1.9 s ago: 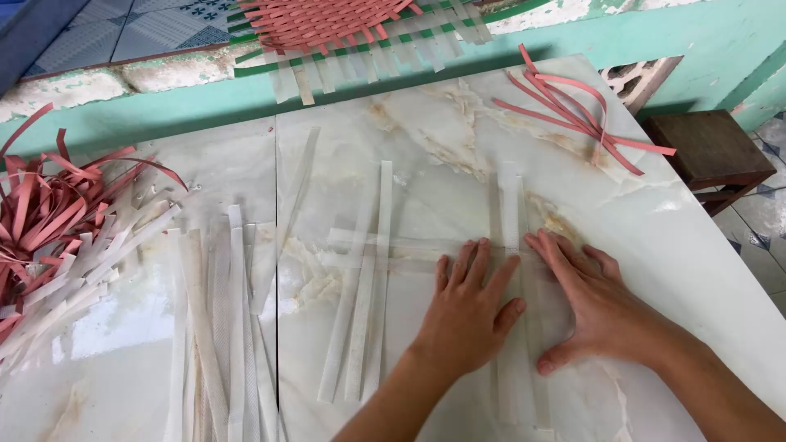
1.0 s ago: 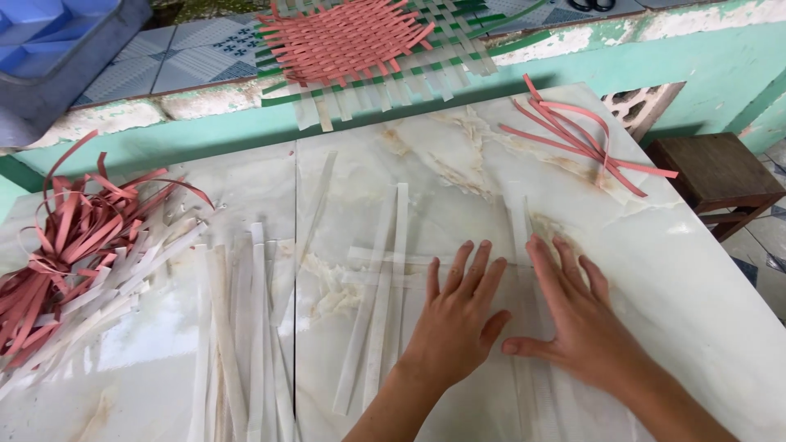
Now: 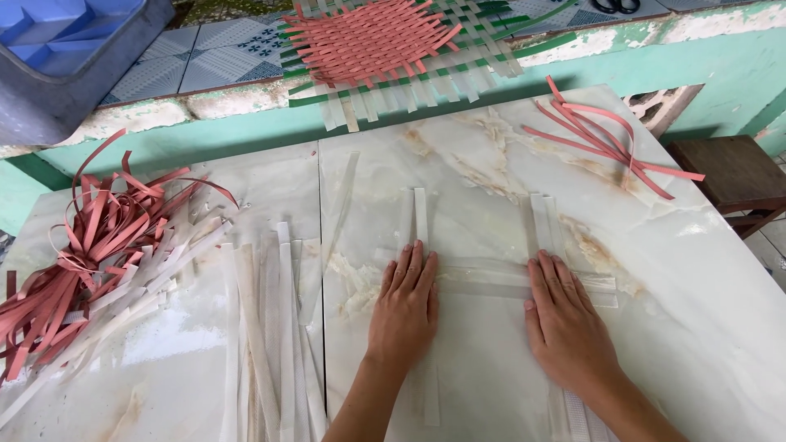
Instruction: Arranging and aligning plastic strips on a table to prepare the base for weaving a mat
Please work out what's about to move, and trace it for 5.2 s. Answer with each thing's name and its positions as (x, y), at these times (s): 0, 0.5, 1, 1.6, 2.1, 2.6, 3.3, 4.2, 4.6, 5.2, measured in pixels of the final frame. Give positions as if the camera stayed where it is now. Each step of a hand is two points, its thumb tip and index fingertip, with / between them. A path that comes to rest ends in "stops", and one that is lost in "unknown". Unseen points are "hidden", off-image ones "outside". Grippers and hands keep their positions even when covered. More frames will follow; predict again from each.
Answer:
bunch of translucent white plastic strips: (555, 313) (562, 317) (578, 322) (577, 314) (577, 314) (585, 315) (579, 317) (579, 309) stops
left hand: (433, 285)/(434, 253) (432, 289)/(432, 258) (432, 291)/(433, 262) (433, 293)/(437, 277) (421, 290)/(424, 267) (389, 305)/(373, 280) (435, 324)/(394, 285) (575, 355)/(561, 317) (423, 300)/(428, 266) (416, 315)/(390, 274)
right hand: (529, 304)/(533, 260) (540, 306)/(541, 261) (555, 307)/(555, 263) (554, 306)/(554, 277) (553, 306)/(553, 277) (618, 315)/(646, 299) (590, 333)/(624, 286) (591, 327)/(617, 286) (617, 312)/(645, 286) (492, 302)/(493, 267)

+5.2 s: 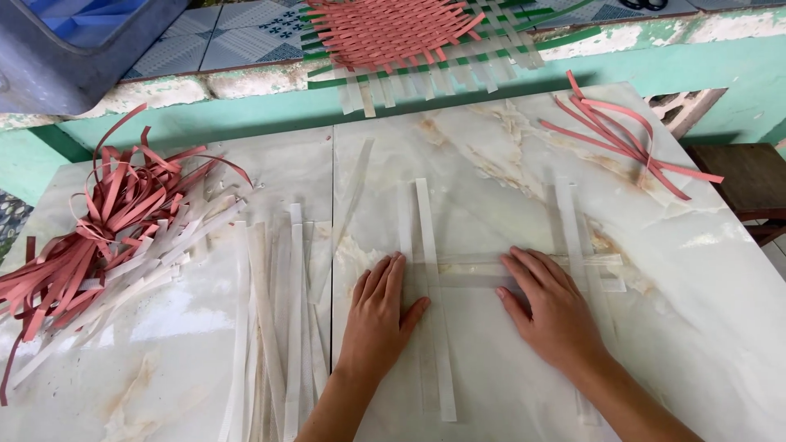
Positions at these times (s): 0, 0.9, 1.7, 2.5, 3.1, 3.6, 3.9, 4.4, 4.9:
left hand: (425, 299)/(402, 258) (424, 303)/(408, 269) (420, 309)/(407, 274) (445, 337)/(438, 315) (448, 336)/(439, 315) (598, 420)/(595, 366) (622, 425)/(604, 382) (628, 428)/(618, 374) (620, 436)/(613, 363)
right hand: (502, 291)/(505, 257) (618, 291)/(620, 232) (620, 282)/(628, 234) (608, 289)/(621, 240) (609, 292)/(622, 239) (618, 308)/(625, 250) (612, 319)/(614, 260) (615, 314)/(616, 258) (622, 305)/(631, 252)

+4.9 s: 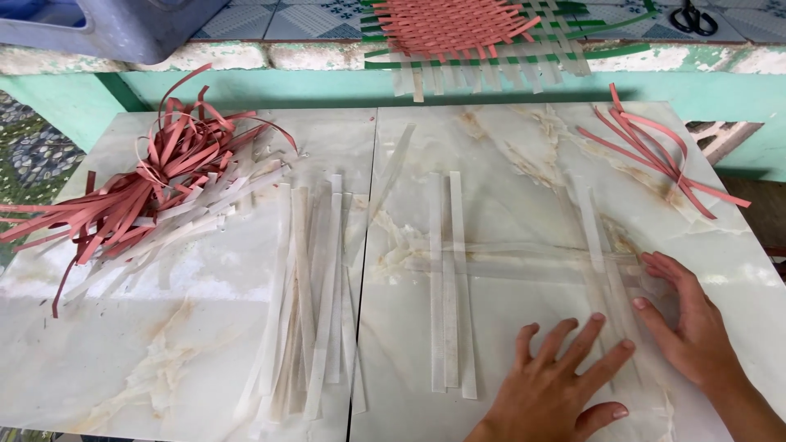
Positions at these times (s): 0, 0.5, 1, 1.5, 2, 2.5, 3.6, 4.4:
left hand: (627, 408)/(628, 345) (458, 360)/(452, 327) (459, 358)/(453, 324) (428, 303)/(423, 268) (429, 271)/(430, 243) (427, 271)/(426, 243) (424, 337)/(415, 287) (365, 333)/(347, 336)
right hand: (638, 303)/(654, 256) (491, 353)/(480, 320) (473, 361)/(467, 330) (527, 289)/(522, 267) (505, 272)/(499, 252) (506, 270)/(499, 252) (539, 328)/(555, 367) (555, 358)/(575, 408)

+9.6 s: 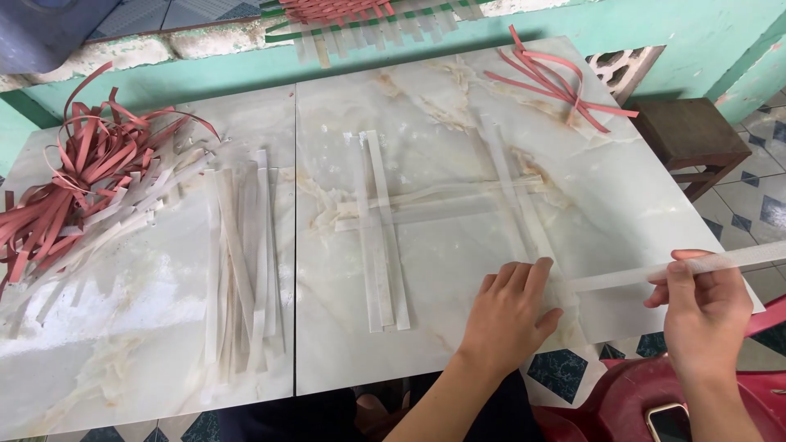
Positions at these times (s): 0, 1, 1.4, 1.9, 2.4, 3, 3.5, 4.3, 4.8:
single translucent white plastic strip: (669, 269) (687, 264) (695, 264) (676, 264) (671, 258) (668, 258) (677, 253) (659, 258) (660, 260)
left hand: (553, 313)/(545, 270) (547, 309)/(537, 275) (548, 309)/(538, 272) (548, 307)/(539, 274) (547, 305)/(537, 287) (547, 303)/(537, 289) (552, 306)/(535, 271) (542, 305)/(536, 285) (537, 300)/(536, 280)
right hand: (680, 261)/(677, 259) (694, 257)/(688, 252) (716, 256)/(714, 248) (679, 259)/(673, 255) (673, 253)/(667, 248) (652, 259)/(650, 258) (632, 260)/(640, 259) (684, 243)/(685, 248) (662, 252)/(675, 257)

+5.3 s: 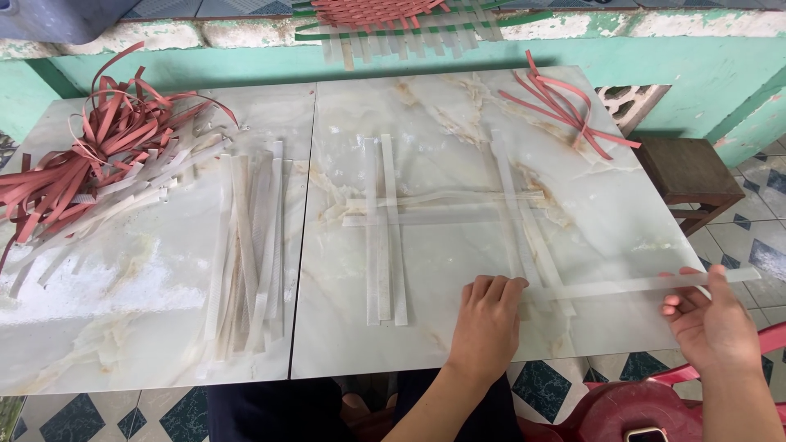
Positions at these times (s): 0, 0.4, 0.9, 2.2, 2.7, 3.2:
single translucent white plastic strip: (632, 285) (600, 287) (563, 287) stops
left hand: (502, 308)/(522, 287) (475, 310)/(491, 282) (501, 327)/(534, 293) (516, 331)/(533, 317) stops
right hand: (712, 266)/(682, 274) (669, 277)/(711, 280) (638, 279)/(657, 277) (646, 272)/(655, 272) (650, 276)/(660, 271) (650, 277)/(659, 271)

